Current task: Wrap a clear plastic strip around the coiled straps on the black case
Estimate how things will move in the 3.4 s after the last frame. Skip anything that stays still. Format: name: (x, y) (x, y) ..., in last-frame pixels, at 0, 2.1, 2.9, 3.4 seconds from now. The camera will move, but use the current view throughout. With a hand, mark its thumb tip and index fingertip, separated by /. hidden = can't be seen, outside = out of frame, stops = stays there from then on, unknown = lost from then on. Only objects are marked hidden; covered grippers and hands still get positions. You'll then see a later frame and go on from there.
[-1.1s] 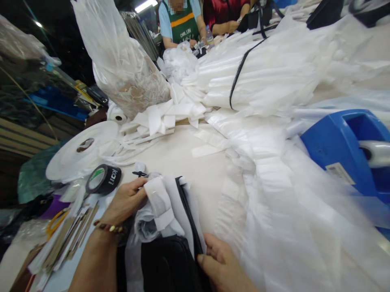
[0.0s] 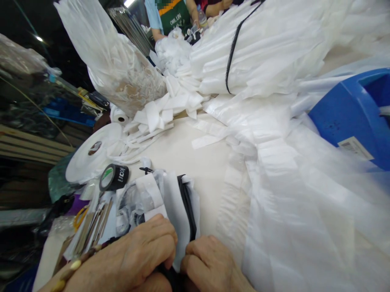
black zippered case: (160, 272) (137, 281) (128, 275) (127, 279)
left hand: (162, 270)/(159, 276) outside outside outside
right hand: (191, 263)/(186, 276) outside (170, 265)/(168, 264) (161, 251)/(160, 253)

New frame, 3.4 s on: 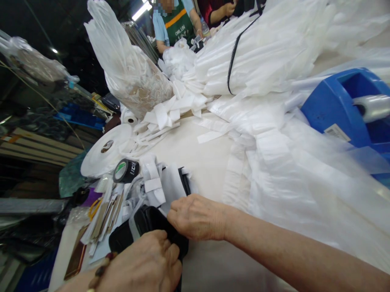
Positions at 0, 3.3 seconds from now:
black zippered case: (148, 242) (150, 271)
left hand: (177, 274)/(172, 273) (180, 223)/(172, 236)
right hand: (175, 221)/(174, 224) (170, 256)/(164, 239)

